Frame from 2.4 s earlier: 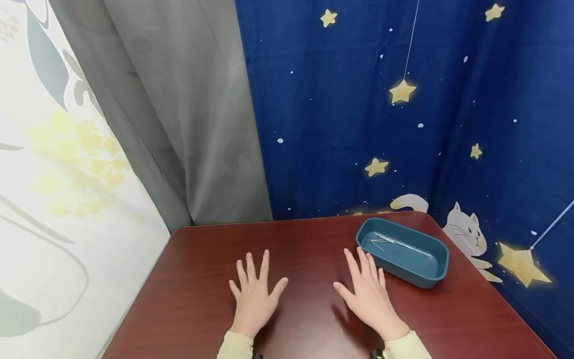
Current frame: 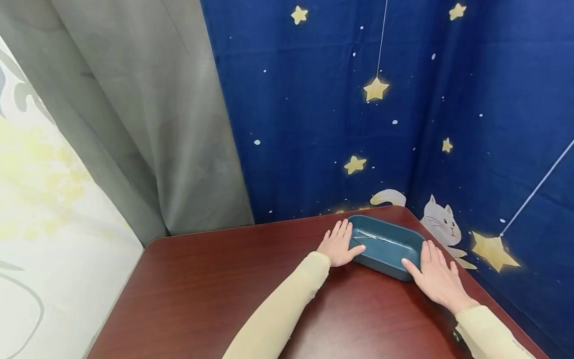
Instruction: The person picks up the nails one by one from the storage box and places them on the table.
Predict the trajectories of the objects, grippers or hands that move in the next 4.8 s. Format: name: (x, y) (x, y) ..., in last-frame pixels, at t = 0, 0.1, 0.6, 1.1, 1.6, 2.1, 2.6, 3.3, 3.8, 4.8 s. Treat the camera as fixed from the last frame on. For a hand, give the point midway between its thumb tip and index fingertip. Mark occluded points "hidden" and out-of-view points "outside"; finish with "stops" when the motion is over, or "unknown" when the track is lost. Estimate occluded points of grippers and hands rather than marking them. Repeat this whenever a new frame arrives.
teal plastic storage box: (386, 246) (386, 247) (377, 248) (367, 249) (348, 247) (325, 248) (308, 255) (297, 265) (296, 271) (299, 278)

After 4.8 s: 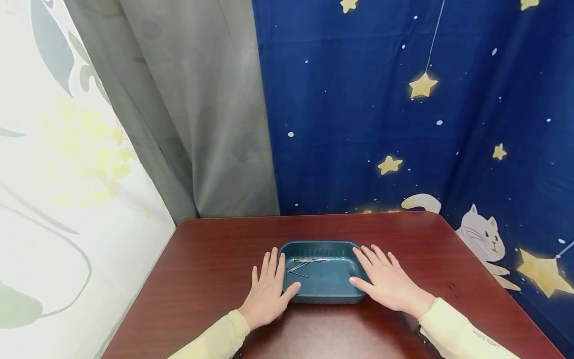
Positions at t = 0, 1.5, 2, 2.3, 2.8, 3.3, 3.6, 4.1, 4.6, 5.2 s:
thin silver nail: hidden hidden hidden hidden hidden (307, 260) (317, 259) (334, 252) (361, 250) (379, 262)
right hand: (347, 265) (291, 270) (291, 271) (293, 266) (301, 269) (309, 263) (319, 261) (340, 255) (368, 256) (388, 270)

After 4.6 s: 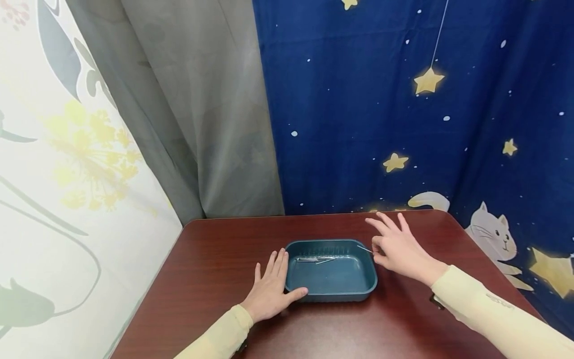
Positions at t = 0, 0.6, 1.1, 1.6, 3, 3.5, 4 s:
thin silver nail: (365, 249) (385, 262) (384, 271) (385, 276) stops
right hand: (373, 255) (394, 270) (393, 278) (392, 282) (362, 255) (338, 253) (328, 259)

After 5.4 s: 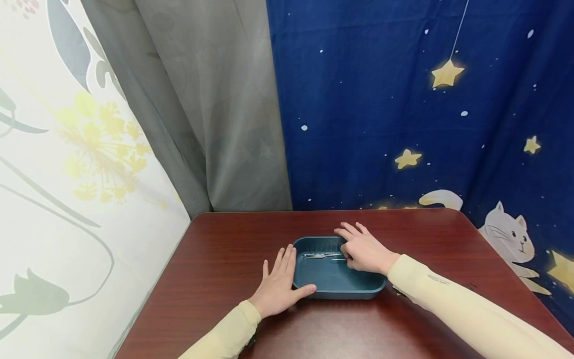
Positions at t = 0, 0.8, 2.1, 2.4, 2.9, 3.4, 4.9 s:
thin silver nail: (339, 259) (343, 254) (374, 243) (383, 242) (393, 258) (396, 268) (398, 271)
right hand: (344, 262) (349, 259) (381, 250) (391, 251) (401, 267) (404, 276) (356, 242)

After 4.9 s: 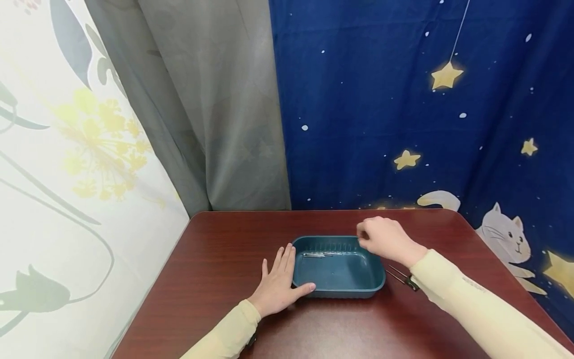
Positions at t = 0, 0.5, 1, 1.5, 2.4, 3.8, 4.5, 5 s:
thin silver nail: hidden hidden hidden hidden hidden (329, 256) (333, 259) (342, 252)
right hand: (355, 241) (324, 245) (324, 256) (323, 260) (329, 262) (335, 266) (335, 260) (346, 254)

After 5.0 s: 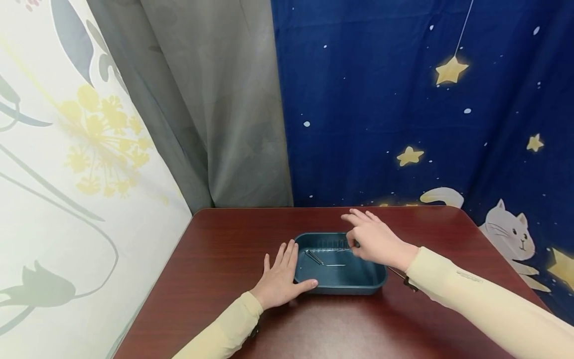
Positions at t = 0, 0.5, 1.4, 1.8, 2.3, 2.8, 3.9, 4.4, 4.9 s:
thin silver nail: (344, 249) (361, 242) (397, 247) (402, 261) (402, 263) (402, 263) hidden hidden hidden
right hand: (348, 251) (365, 246) (405, 255) (407, 266) (407, 270) (407, 269) (354, 250) (343, 261) (340, 267)

